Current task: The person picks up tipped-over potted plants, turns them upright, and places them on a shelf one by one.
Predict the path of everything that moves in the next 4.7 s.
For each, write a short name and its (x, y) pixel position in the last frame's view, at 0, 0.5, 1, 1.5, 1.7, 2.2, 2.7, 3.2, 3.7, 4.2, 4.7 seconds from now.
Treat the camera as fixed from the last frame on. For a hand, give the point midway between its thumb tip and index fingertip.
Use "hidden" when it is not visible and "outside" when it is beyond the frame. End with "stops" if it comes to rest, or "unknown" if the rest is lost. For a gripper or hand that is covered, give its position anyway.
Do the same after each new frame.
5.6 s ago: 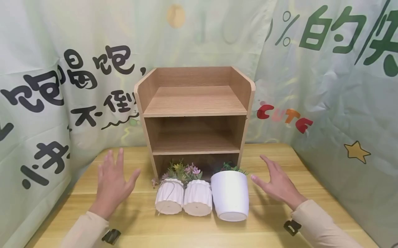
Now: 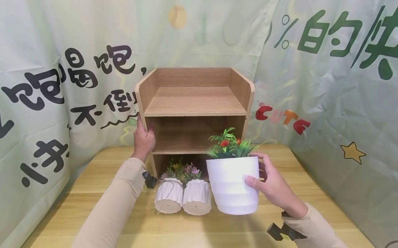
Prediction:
large white pot with red flowers: (234, 183) (233, 175) (231, 167) (231, 155) (231, 150) (230, 135) (231, 123) (232, 112) (231, 104) (231, 97) (230, 94)
right hand: (251, 167) (251, 159) (250, 150) (252, 137) (252, 133) (252, 120) (251, 110) (251, 100) (249, 92) (248, 86) (245, 82)

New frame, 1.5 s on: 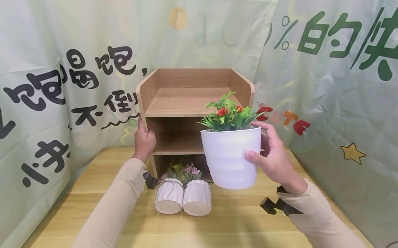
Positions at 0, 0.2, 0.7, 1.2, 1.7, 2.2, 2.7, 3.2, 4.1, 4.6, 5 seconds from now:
large white pot with red flowers: (231, 156) (231, 150) (231, 136) (231, 124) (232, 113) (231, 104) (231, 97) (230, 95) (228, 92) (228, 89) (227, 88)
right hand: (252, 138) (252, 133) (252, 121) (251, 111) (251, 100) (249, 93) (248, 87) (245, 83) (241, 82) (233, 84) (228, 87)

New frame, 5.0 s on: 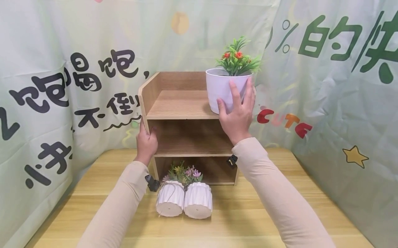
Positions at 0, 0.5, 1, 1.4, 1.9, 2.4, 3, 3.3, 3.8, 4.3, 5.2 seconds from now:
right hand: (229, 90) (225, 95) (227, 95) (227, 99) (228, 109) (229, 123) (222, 149) (219, 161) (217, 173) (209, 182) (199, 191)

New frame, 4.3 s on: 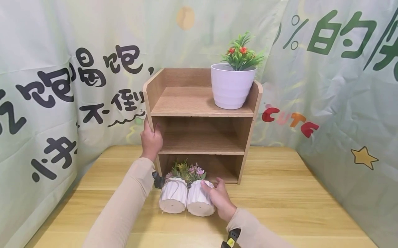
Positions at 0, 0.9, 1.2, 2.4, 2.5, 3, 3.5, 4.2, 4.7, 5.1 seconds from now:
small ribbed white pot with pink flowers: (201, 196) (201, 196) (201, 196) (205, 192) (205, 192) (205, 191) (204, 187) (203, 178) (201, 173) (200, 168)
right hand: (212, 180) (202, 189) (201, 191) (211, 187) (211, 186) (210, 185) (210, 181) (210, 172) (207, 167) (206, 161)

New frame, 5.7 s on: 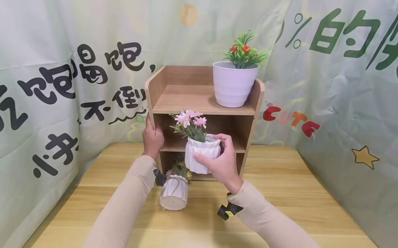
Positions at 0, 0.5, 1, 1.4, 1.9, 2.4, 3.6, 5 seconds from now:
small ribbed white pot with pink flowers: (203, 154) (205, 142) (206, 133) (207, 124) (206, 116) (202, 107) (200, 96) (199, 91)
right hand: (208, 147) (210, 134) (212, 123) (213, 114) (212, 106) (208, 98) (206, 88) (189, 92)

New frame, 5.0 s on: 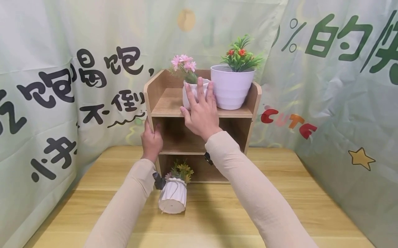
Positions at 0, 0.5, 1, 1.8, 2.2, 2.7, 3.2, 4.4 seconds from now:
left hand: (157, 119) (157, 119) (157, 119) (157, 119) (158, 120) (158, 139) (170, 170) (181, 186)
right hand: (187, 95) (189, 100) (210, 107) (253, 117) stops

